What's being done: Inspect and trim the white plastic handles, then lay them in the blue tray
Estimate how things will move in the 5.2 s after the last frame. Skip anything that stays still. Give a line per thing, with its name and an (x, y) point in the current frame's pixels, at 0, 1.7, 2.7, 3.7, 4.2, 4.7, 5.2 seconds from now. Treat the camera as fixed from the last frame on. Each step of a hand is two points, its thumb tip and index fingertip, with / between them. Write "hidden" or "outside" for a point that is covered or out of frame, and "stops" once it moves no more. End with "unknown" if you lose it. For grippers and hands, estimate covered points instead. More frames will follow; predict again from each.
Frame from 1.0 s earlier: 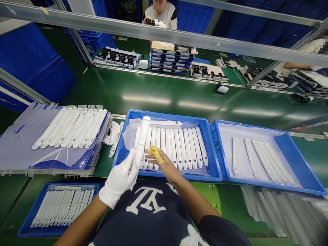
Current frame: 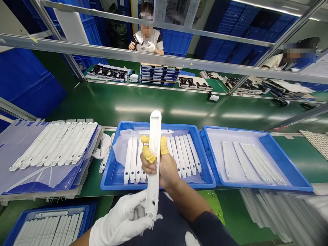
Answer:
white plastic handle: (154, 164) (144, 141) (147, 147) (147, 151) (150, 166) (103, 153) (105, 155)
right hand: (162, 129)/(142, 144) (141, 116)/(145, 116) (151, 120)/(150, 111) (151, 129)/(146, 125) (162, 149)/(143, 153) (117, 153)/(118, 147) (112, 170)/(114, 165)

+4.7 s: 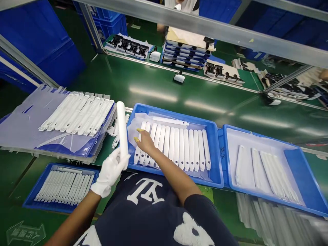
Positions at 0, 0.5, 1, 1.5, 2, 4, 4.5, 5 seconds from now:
white plastic handle: (123, 133) (124, 135) (134, 138) (132, 138) (135, 134) (136, 134) (126, 123) (92, 117)
white plastic handle: (140, 141) (140, 141) (140, 140) (143, 139) (160, 136) (167, 145) (144, 142) (131, 144)
left hand: (131, 154)/(128, 151) (129, 153)/(127, 150) (135, 144)/(132, 135) (134, 150)/(130, 146) (137, 144)/(134, 141) (142, 143)/(140, 143) (134, 136)/(132, 138) (112, 140)/(110, 140)
right hand: (134, 136)/(136, 130) (128, 150)/(129, 146) (136, 151)/(139, 140) (135, 144)/(139, 138) (156, 135)/(155, 133) (162, 140)/(164, 140) (143, 148)/(144, 146) (130, 147)/(133, 143)

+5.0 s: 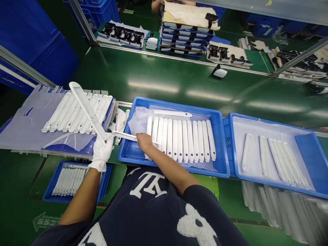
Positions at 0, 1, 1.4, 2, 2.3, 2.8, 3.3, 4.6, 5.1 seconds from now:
white plastic handle: (90, 113) (134, 124) (110, 133) (134, 121) (130, 123) (135, 132) hidden (135, 133) (138, 134)
white plastic handle: (132, 138) (152, 135) (137, 141) (149, 147) (136, 157) (139, 153) (144, 155) (174, 148) (163, 146)
left hand: (113, 135)/(111, 135) (136, 138)/(135, 140) (122, 151)/(120, 154) (140, 127)/(136, 130) (131, 129)/(131, 133) (137, 137)/(134, 134) unknown
right hand: (133, 142)/(135, 137) (143, 143)/(145, 141) (136, 151)/(139, 146) (151, 156)/(149, 152) (141, 155)/(135, 153) (142, 155)/(141, 152) (148, 158)/(144, 155) (166, 131)/(161, 123) (150, 134)/(150, 131)

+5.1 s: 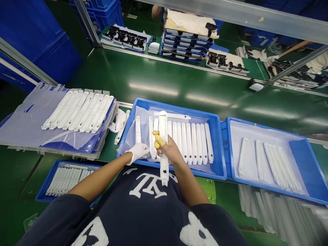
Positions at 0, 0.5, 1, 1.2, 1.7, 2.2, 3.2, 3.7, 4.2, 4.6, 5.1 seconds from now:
white plastic handle: (163, 147) (156, 147) (156, 153) (159, 151) (177, 148) (201, 162) (176, 122) (205, 143) (183, 150) (171, 165) (152, 154)
right hand: (152, 135)/(151, 132) (147, 135)/(148, 133) (147, 139)/(147, 139) (151, 135)/(149, 136) (183, 125)/(154, 131) (203, 138)/(153, 140) (182, 88)/(174, 86) (203, 91)/(185, 95) (192, 136)/(178, 111) (176, 134)/(170, 114) unknown

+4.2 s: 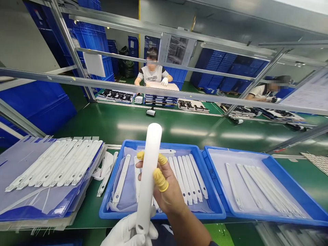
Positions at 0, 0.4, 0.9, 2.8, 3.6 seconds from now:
white plastic handle: (121, 180) (121, 180) (121, 180) (117, 173) (118, 175)
white plastic handle: (148, 179) (142, 190) (130, 184) (123, 174) (123, 176)
white plastic handle: (137, 178) (137, 178) (137, 178) (139, 172) (147, 184)

